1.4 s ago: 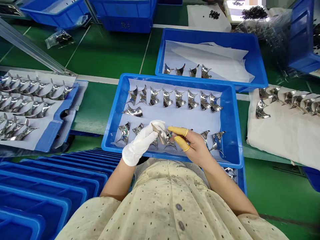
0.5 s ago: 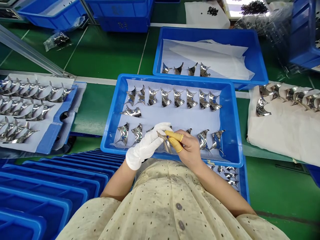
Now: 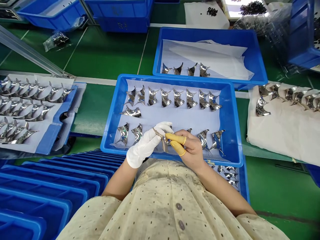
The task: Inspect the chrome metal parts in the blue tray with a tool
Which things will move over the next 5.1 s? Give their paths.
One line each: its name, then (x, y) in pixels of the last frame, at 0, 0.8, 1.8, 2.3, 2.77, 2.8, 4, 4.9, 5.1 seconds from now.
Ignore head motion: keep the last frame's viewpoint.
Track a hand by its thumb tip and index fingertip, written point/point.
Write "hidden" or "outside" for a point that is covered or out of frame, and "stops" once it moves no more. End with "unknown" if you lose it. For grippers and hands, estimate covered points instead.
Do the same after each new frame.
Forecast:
slim pointed hand tool: (169, 139) (170, 138) (191, 130) (173, 119) (176, 136) (176, 136) (166, 122) (208, 130) (217, 132)
curved chrome metal part: (162, 139) (164, 139) (169, 133) (169, 142) (153, 124) (153, 124) (158, 113) stops
curved chrome metal part: (217, 140) (217, 140) (217, 140) (217, 140) (217, 140) (217, 140) (217, 140) (217, 140) (228, 145)
left hand: (159, 137)/(167, 139) (162, 137)/(172, 133) (166, 132)/(166, 139) (151, 127)/(164, 140) (155, 127)/(153, 128) (154, 126)/(153, 126) (130, 125)/(136, 125) (139, 125)/(138, 131) (155, 127)/(153, 131)
right hand: (172, 143)/(166, 137) (172, 140)/(166, 135) (175, 137)/(172, 129) (171, 115)/(164, 129) (171, 128)/(166, 134) (172, 131)/(168, 135) (173, 119)/(171, 120) (211, 135)/(211, 132) (216, 137)/(219, 131)

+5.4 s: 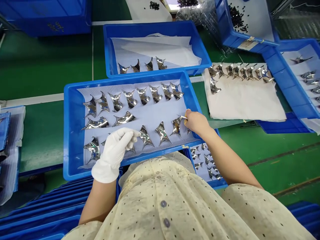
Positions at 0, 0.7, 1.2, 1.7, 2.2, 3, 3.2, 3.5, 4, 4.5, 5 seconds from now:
slim pointed hand tool: (184, 118) (181, 123) (168, 123) (167, 126) (163, 118) (162, 135) (163, 134) (173, 132) (207, 134) (193, 134) (181, 129)
curved chrome metal part: (189, 128) (135, 126) (134, 128) (126, 138) (142, 138) (130, 125) (135, 118) (155, 111) (194, 119) (188, 124) (185, 125)
curved chrome metal part: (176, 126) (176, 126) (176, 126) (176, 126) (176, 126) (176, 126) (176, 126) (176, 126) (177, 124) (165, 119) (161, 118)
left hand: (134, 132)/(136, 136) (153, 126)/(149, 131) (150, 132)/(149, 131) unknown
right hand: (188, 119)/(187, 116) (169, 127)/(165, 123) (153, 129)/(153, 130) (151, 137)/(152, 128) (155, 112)/(152, 119) (153, 133)/(150, 135) (158, 127)/(156, 134) (172, 123)/(168, 130) (199, 131)/(197, 131) (194, 135)/(193, 135) (169, 129)/(166, 135)

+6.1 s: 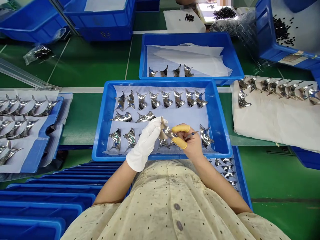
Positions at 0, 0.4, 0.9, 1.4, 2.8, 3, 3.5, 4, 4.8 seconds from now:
slim pointed hand tool: (187, 135) (191, 133) (181, 127) (180, 140) (203, 139) (201, 132) (211, 127) (198, 138) (187, 134)
curved chrome metal part: (166, 131) (168, 131) (169, 134) (157, 123) (196, 136) stops
curved chrome metal part: (176, 141) (176, 141) (176, 141) (176, 141) (176, 141) (176, 141) (181, 127) (178, 127) (167, 130)
left hand: (160, 127)/(166, 123) (161, 127)/(168, 127) (165, 131)/(164, 132) (156, 118)/(153, 123) (173, 134)/(171, 135) (174, 131)/(170, 132) (178, 124)/(174, 126) (175, 136)/(173, 127) (161, 128)/(162, 129)
right hand: (170, 139)/(172, 133) (175, 131)/(176, 129) (176, 118)/(170, 120) (171, 139)/(165, 140) (195, 139)/(201, 145) (191, 131)/(192, 132) (203, 123)/(199, 123) (182, 139)/(183, 134) (172, 139)/(173, 130)

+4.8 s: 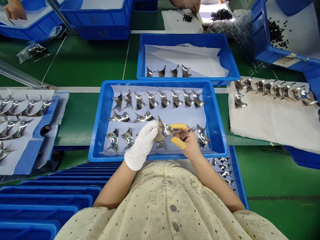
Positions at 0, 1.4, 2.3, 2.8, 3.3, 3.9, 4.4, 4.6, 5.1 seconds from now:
slim pointed hand tool: (184, 134) (189, 128) (181, 141) (200, 137) (218, 132) (250, 118) (269, 109) (237, 113) (186, 133)
curved chrome metal part: (164, 130) (169, 130) (158, 125) (175, 123) (187, 117) (257, 107) (252, 103) stops
curved chrome metal part: (161, 145) (161, 145) (161, 145) (161, 145) (161, 145) (161, 145) (161, 145) (161, 139) (171, 122)
left hand: (158, 128)/(160, 129) (165, 135)/(165, 136) (156, 120)/(161, 125) (158, 127)/(160, 128) (157, 130)/(157, 126) (155, 134)/(153, 128) (156, 133)/(156, 128) (159, 132)/(160, 124) (166, 141)/(169, 136)
right hand: (169, 139)/(170, 130) (177, 129)/(169, 124) (167, 141)/(164, 138) (192, 133)/(188, 137) (201, 129)/(198, 130) (258, 117)/(258, 117) (255, 107)/(251, 114) (222, 110)/(220, 119) (178, 126)/(179, 139)

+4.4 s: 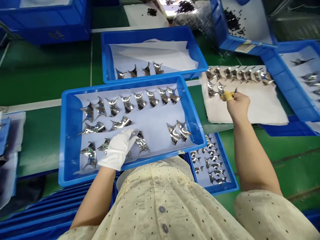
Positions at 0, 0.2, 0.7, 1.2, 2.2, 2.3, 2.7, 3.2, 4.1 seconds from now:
slim pointed hand tool: (234, 94) (204, 104) (155, 134) (153, 137) (150, 144) (151, 143) (170, 143) (199, 118) (198, 115)
curved chrome metal part: (221, 90) (221, 90) (221, 90) (221, 90) (221, 90) (221, 90) (221, 90) (221, 90) (185, 87)
curved chrome metal part: (141, 142) (141, 142) (139, 127) (133, 133) (123, 130) (125, 127) (159, 129) (164, 136) (164, 136)
left hand: (136, 137)/(135, 131) (139, 135)/(139, 126) (141, 145)/(145, 139) (134, 143)/(133, 137) (124, 129)/(124, 136) (127, 128)/(128, 131) (137, 137)/(142, 139) (141, 145)/(144, 145) (147, 120)/(153, 116)
right hand: (223, 94)/(221, 101) (191, 103)/(192, 112) (144, 130)/(152, 141) (139, 139)/(144, 143) (141, 146)/(136, 142) (139, 145)/(138, 140) (167, 144)/(164, 144) (191, 116)/(190, 117) (193, 103)/(192, 111)

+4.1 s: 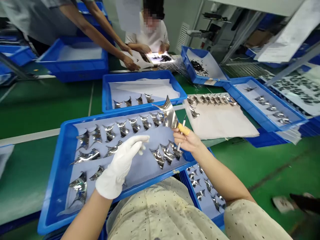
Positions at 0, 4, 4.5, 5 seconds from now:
slim pointed hand tool: (182, 135) hidden hidden (147, 139)

